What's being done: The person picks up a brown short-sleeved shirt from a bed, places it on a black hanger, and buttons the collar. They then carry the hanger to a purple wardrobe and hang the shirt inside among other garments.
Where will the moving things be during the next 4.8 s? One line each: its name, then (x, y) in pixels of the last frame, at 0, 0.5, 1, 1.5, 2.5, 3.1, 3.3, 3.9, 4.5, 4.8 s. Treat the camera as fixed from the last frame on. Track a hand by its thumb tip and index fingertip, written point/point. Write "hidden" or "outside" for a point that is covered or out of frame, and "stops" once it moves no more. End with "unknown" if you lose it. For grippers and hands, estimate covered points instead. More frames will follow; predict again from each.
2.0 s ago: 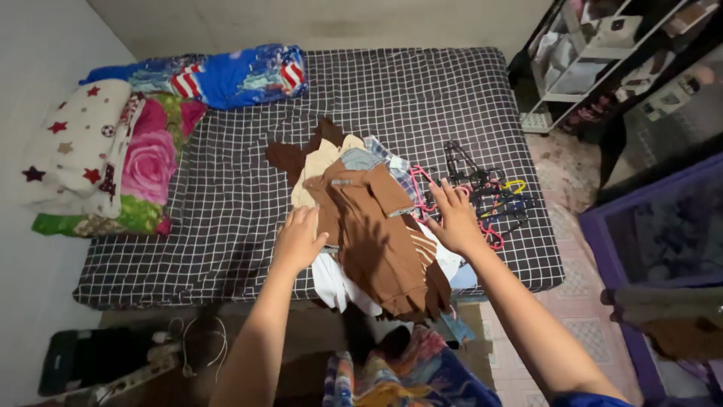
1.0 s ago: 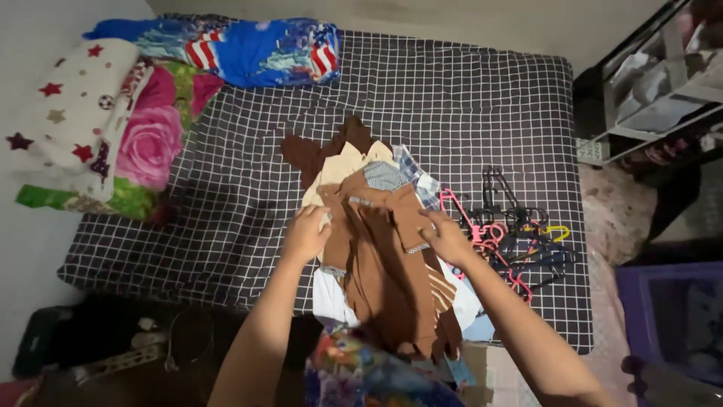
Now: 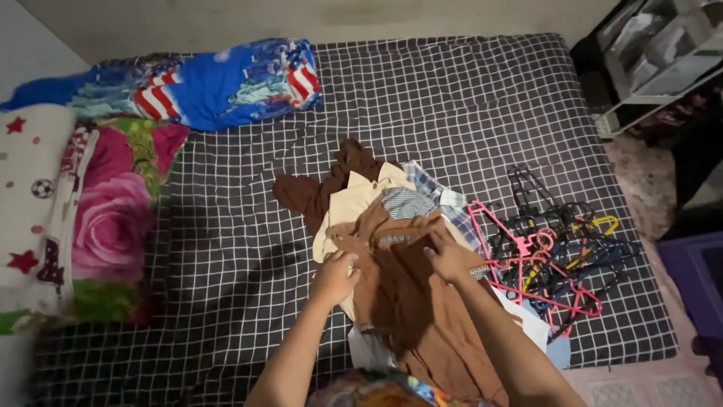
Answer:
brown short-sleeved shirt with checkered collar: (413, 288) (428, 310) (439, 302) (498, 280) (505, 246) (503, 251) (484, 241) (476, 221) (525, 245) (516, 261)
left hand: (360, 271)/(357, 258) (417, 219)/(401, 253) (439, 240)/(418, 209) (509, 246)/(501, 185) (425, 140)/(420, 109) (342, 91)/(341, 99) (335, 104)/(327, 74) (376, 100)/(377, 71) (418, 60)/(418, 27) (410, 53)/(409, 25)
right hand: (423, 249)/(429, 232) (430, 294)/(426, 266) (478, 299)/(469, 282) (528, 171)/(518, 171) (650, 129)/(613, 119) (651, 113)/(632, 105) (642, 104)/(621, 95) (648, 83)/(636, 73) outside outside

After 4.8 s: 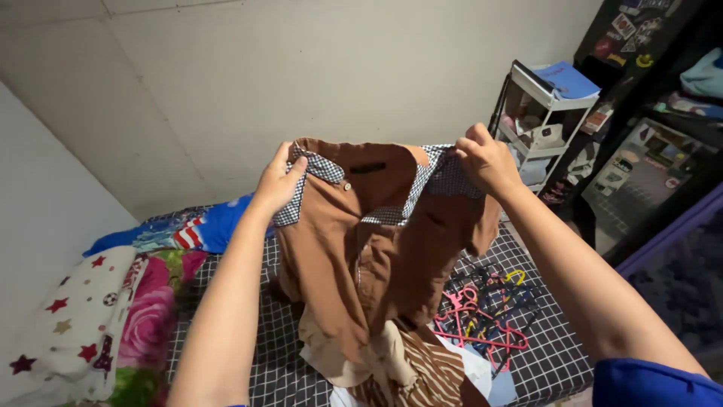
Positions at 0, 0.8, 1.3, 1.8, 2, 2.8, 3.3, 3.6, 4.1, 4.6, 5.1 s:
brown short-sleeved shirt with checkered collar: (376, 243) (372, 242) (375, 231) (387, 217) (390, 213) (386, 214) (380, 210) (380, 209) (387, 212) (390, 217) (390, 202)
left hand: (304, 156)/(305, 148) (295, 178)/(287, 165) (300, 167)/(300, 157) (309, 154)/(310, 151) (315, 153)/(315, 150) (313, 151)/(313, 148) (307, 140)/(305, 142) (295, 133)/(296, 139) (303, 140)/(298, 153) (314, 138)/(308, 153) (331, 135)/(328, 152)
right hand: (456, 151)/(456, 145) (432, 160)/(442, 143) (437, 141)/(441, 129) (440, 133)/(434, 120) (439, 131)/(437, 120) (437, 119)/(435, 113) (435, 106)/(438, 96) (433, 112)/(435, 88) (441, 107)/(457, 109) (454, 111)/(467, 111) (439, 126)/(448, 135)

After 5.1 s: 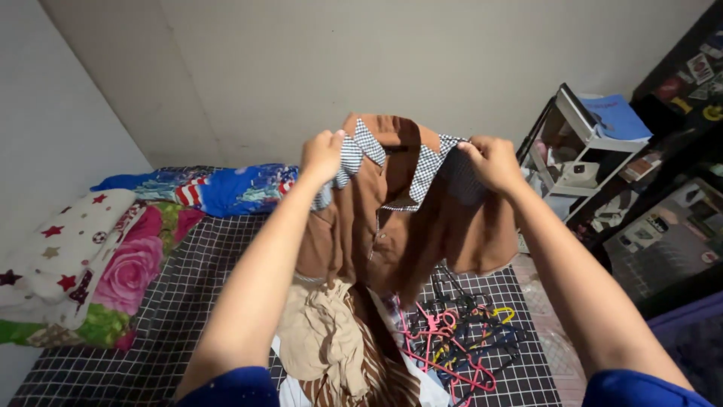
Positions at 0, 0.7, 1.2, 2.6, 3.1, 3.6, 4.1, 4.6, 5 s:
brown short-sleeved shirt with checkered collar: (390, 215) (415, 263) (451, 284) (439, 307) (439, 285) (429, 244) (418, 227) (434, 241) (416, 240)
black plastic hanger: hidden hidden hidden (485, 358) (507, 324) (554, 240) (540, 174) (527, 166) (506, 171)
left hand: (341, 131)/(337, 148) (437, 204)/(443, 179) (460, 220)/(459, 211) (428, 292)/(426, 283) (428, 257)/(429, 256) (415, 198)/(411, 189) (423, 160)/(422, 160) (457, 127)/(454, 144) (422, 131)/(424, 147)
right hand: (461, 146)/(469, 156) (443, 187)/(451, 200) (490, 229)/(486, 225) (471, 346)/(466, 341) (513, 318)/(515, 310) (549, 219)/(553, 212) (530, 145)/(533, 135) (503, 136)/(502, 128) (493, 150)/(502, 117)

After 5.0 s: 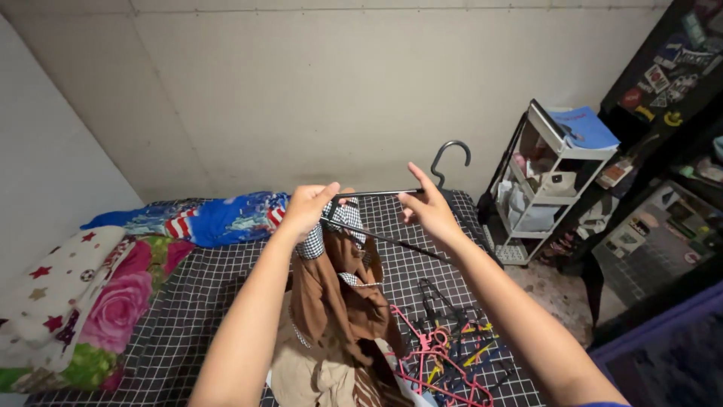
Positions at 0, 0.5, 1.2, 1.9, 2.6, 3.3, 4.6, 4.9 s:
brown short-sleeved shirt with checkered collar: (339, 283) (336, 281) (325, 286) (331, 300) (328, 292) (380, 299) (377, 327) (391, 330)
black plastic hanger: (416, 215) (408, 218) (404, 220) (354, 207) (397, 196) (441, 187) (466, 255) (430, 240)
left hand: (338, 184)/(344, 196) (331, 186)/(334, 198) (306, 177)/(313, 190) (330, 227)/(338, 213) (285, 251)/(297, 246) (384, 321)/(365, 316) (363, 268)/(363, 270) (385, 258)/(387, 269)
right hand: (400, 198)/(410, 166) (424, 224)/(442, 187) (430, 274)/(450, 214) (383, 281)/(366, 256) (400, 271)/(376, 250) (388, 240)/(380, 225) (429, 283)/(430, 273) (397, 280)/(402, 273)

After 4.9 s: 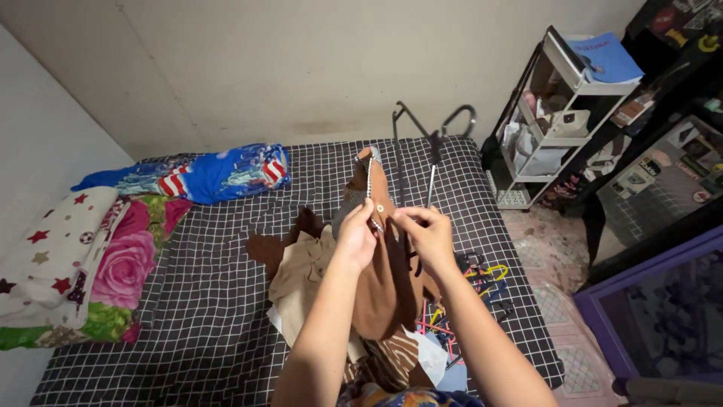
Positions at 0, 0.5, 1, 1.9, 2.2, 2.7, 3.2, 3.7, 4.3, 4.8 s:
brown short-sleeved shirt with checkered collar: (382, 260) (386, 260) (380, 252) (382, 267) (383, 277) (382, 281) (392, 277) (411, 293) (404, 282) (380, 243)
black plastic hanger: (420, 170) (414, 165) (402, 160) (373, 155) (352, 164) (363, 169) (429, 148) (433, 147) (453, 152) (456, 190)
left hand: (375, 192)/(378, 203) (388, 189)/(394, 197) (378, 189)/(385, 196) (380, 202)/(384, 208) (385, 208)/(387, 217) (374, 231)/(372, 224) (355, 271)/(364, 262) (386, 265)/(378, 265) (366, 245)/(361, 246) (350, 180)/(341, 167)
right hand: (387, 212)/(392, 204) (392, 206)/(394, 201) (385, 198)/(385, 200) (373, 214)/(385, 171) (373, 224)/(368, 199) (385, 239)/(396, 228) (416, 229)/(433, 226) (424, 230)/(441, 230) (446, 237)/(464, 235) (448, 247)/(462, 236)

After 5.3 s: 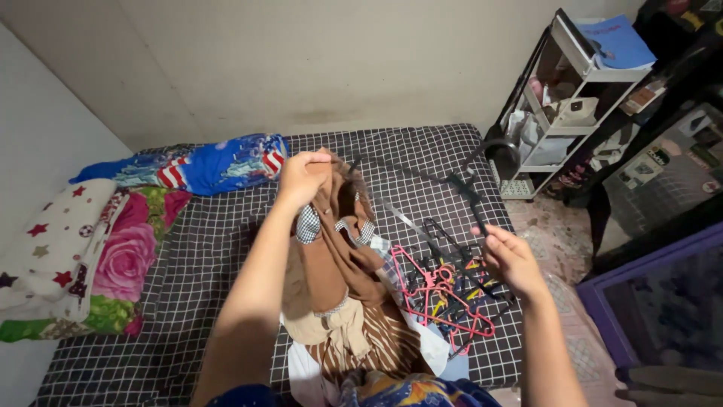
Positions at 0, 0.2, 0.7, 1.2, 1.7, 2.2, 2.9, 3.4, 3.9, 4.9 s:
brown short-sleeved shirt with checkered collar: (337, 243) (334, 248) (323, 254) (334, 224) (359, 206) (362, 200) (351, 210) (346, 212) (322, 209) (315, 230)
black plastic hanger: (438, 203) (434, 220) (419, 215) (397, 185) (400, 183) (413, 180) (403, 179) (372, 173) (346, 145) (308, 138)
left hand: (325, 178)/(330, 160) (312, 174)/(326, 157) (312, 175)/(332, 168) (345, 179)/(372, 174) (295, 145)/(301, 126) (338, 123)/(338, 133) (364, 128)/(362, 133) (335, 172)/(322, 146) (323, 136)/(317, 126) (292, 147)/(277, 145)
right hand: (491, 237)/(474, 228) (485, 247)/(468, 239) (472, 240)/(455, 233) (438, 208)/(422, 201) (450, 209)/(431, 200) (466, 208)/(447, 199) (450, 203)/(430, 196) (432, 196)/(413, 191) (407, 159)/(396, 145) (378, 203)/(382, 208)

